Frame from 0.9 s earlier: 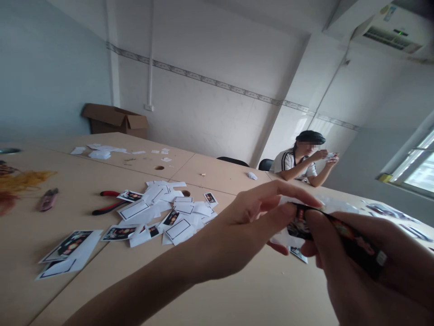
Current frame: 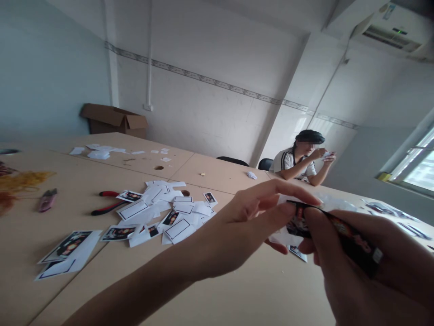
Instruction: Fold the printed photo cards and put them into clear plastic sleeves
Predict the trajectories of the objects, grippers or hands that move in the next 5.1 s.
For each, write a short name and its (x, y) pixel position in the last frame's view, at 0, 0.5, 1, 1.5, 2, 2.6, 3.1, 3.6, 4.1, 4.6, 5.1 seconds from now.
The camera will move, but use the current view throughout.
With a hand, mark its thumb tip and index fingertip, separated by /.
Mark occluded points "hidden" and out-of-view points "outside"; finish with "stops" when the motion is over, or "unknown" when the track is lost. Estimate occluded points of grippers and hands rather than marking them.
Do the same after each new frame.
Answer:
black printed photo card: (334, 231) (332, 230) (332, 230) (331, 229) (329, 228) (333, 230) (349, 236) (331, 230) (328, 229) (328, 228) (325, 226)
left hand: (297, 208)/(319, 206) (299, 208)/(320, 207) (303, 213)/(320, 205) (300, 210)/(320, 204) (290, 201)/(320, 205) (282, 196)/(316, 205) (282, 191)/(320, 206) (285, 198)/(320, 205) (290, 203)/(317, 203) stops
right hand: (314, 216)/(314, 215) (314, 216)/(311, 214) (316, 213)/(314, 214) (315, 213)/(311, 213) (316, 212)/(310, 215) (313, 215)/(313, 216) (322, 217)/(316, 217) (313, 213)/(311, 216) (313, 211)/(310, 215) (310, 211)/(311, 216) (308, 214)/(306, 219)

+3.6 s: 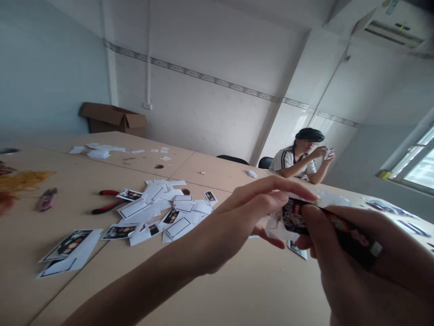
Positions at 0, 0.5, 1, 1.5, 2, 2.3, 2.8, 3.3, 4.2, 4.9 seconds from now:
black printed photo card: (330, 228) (327, 227) (328, 227) (324, 225) (324, 225) (324, 225) (323, 224) (322, 223) (322, 223) (318, 220)
left hand: (284, 196)/(320, 204) (289, 201)/(316, 202) (291, 201)/(317, 203) (290, 199)/(315, 204) (292, 199)/(318, 203) (296, 205)/(318, 205) (296, 203)/(320, 204) (297, 205)/(319, 202) (291, 207)/(318, 200) (297, 211)/(319, 201)
right hand: (312, 211)/(311, 214) (313, 209)/(310, 213) (309, 209)/(310, 215) (308, 212)/(306, 218) (309, 210)/(308, 215) (308, 210)/(309, 215) (301, 207)/(307, 214) (295, 208)/(299, 212) (301, 212)/(301, 214) (299, 208)/(305, 212)

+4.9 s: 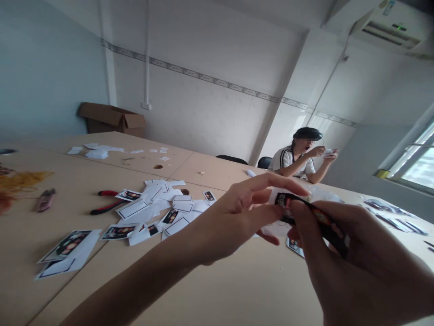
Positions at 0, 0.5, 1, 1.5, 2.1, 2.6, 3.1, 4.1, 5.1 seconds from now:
black printed photo card: (313, 218) (314, 220) (314, 220) (311, 221) (325, 222) (313, 229) (314, 229) (305, 219) (294, 209)
clear plastic case: (282, 214) (281, 214) (281, 214) (282, 214) (289, 218) (285, 226) (291, 225) (293, 224) (285, 215)
left hand: (292, 209)/(314, 199) (298, 226)/(318, 204) (300, 224)/(318, 203) (295, 217)/(315, 203) (297, 206)/(319, 196) (280, 204)/(301, 199) (276, 207)/(296, 197) (277, 203)/(294, 196) (268, 196)/(284, 191)
right hand: (295, 206)/(301, 210) (298, 209)/(303, 211) (300, 209)/(302, 210) (298, 212)/(298, 214) (304, 209)/(309, 217) (309, 217)/(298, 224) (322, 216)/(308, 228) (312, 210)/(311, 236) (299, 204)/(297, 224)

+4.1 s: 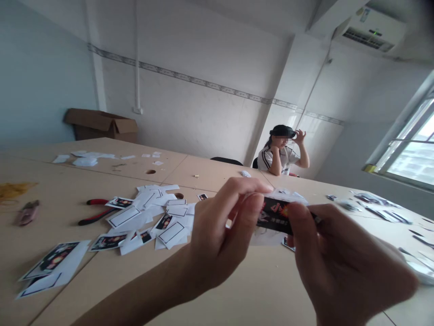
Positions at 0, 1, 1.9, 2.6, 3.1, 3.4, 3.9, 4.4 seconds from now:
black printed photo card: (285, 216) (276, 207) (270, 204) (267, 202) stops
clear plastic case: (275, 222) (268, 214) (262, 210) (261, 201) (263, 200) (265, 199) (262, 206) (263, 209)
left hand: (258, 203)/(273, 196) (251, 197)/(265, 191) (250, 195)/(262, 191) (249, 197)/(264, 190) (250, 200)/(266, 191) (251, 199)/(266, 190) (244, 195)/(260, 192) (247, 199)/(262, 193)
right hand: (293, 207)/(293, 232) (282, 202)/(281, 222) (277, 196)/(275, 215) (273, 193)/(273, 212) (270, 192)/(275, 224) (272, 192)/(277, 219) (269, 189)/(275, 209) (274, 191)/(272, 218)

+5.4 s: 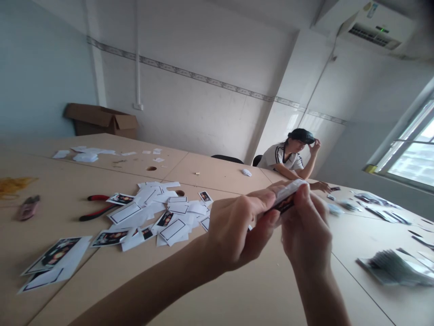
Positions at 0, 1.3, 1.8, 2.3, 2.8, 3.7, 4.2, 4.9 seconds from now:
black printed photo card: (285, 205) hidden (270, 196) (268, 194) (268, 202) (277, 200) (282, 198) hidden
clear plastic case: (283, 196) (275, 187) (278, 188) (275, 189) (277, 189) (294, 194) (298, 188) (332, 208)
left hand: (274, 217)/(282, 205) (265, 213)/(271, 210) (251, 214)/(248, 192) unknown
right hand: (297, 186)/(279, 204) (264, 198)/(240, 194) (252, 206)/(256, 183) (253, 210)/(263, 190) (259, 203)/(261, 193) (279, 208)/(270, 188) (261, 199)/(299, 176) (281, 216)/(328, 194)

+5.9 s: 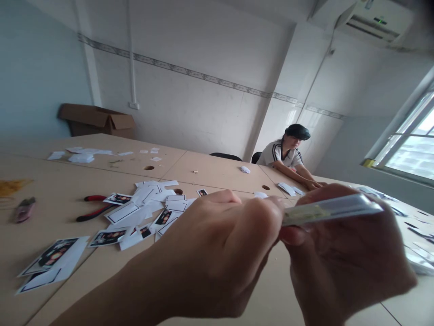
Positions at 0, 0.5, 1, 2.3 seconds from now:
black printed photo card: hidden hidden (266, 203) (211, 244)
clear plastic case: (329, 210) (289, 208) (279, 178) (206, 236)
left hand: (264, 237)/(306, 230) (254, 223)/(251, 220) (252, 211)/(249, 191) (205, 239)/(203, 225)
right hand: (281, 221)/(318, 197) (252, 222)/(278, 194) unknown

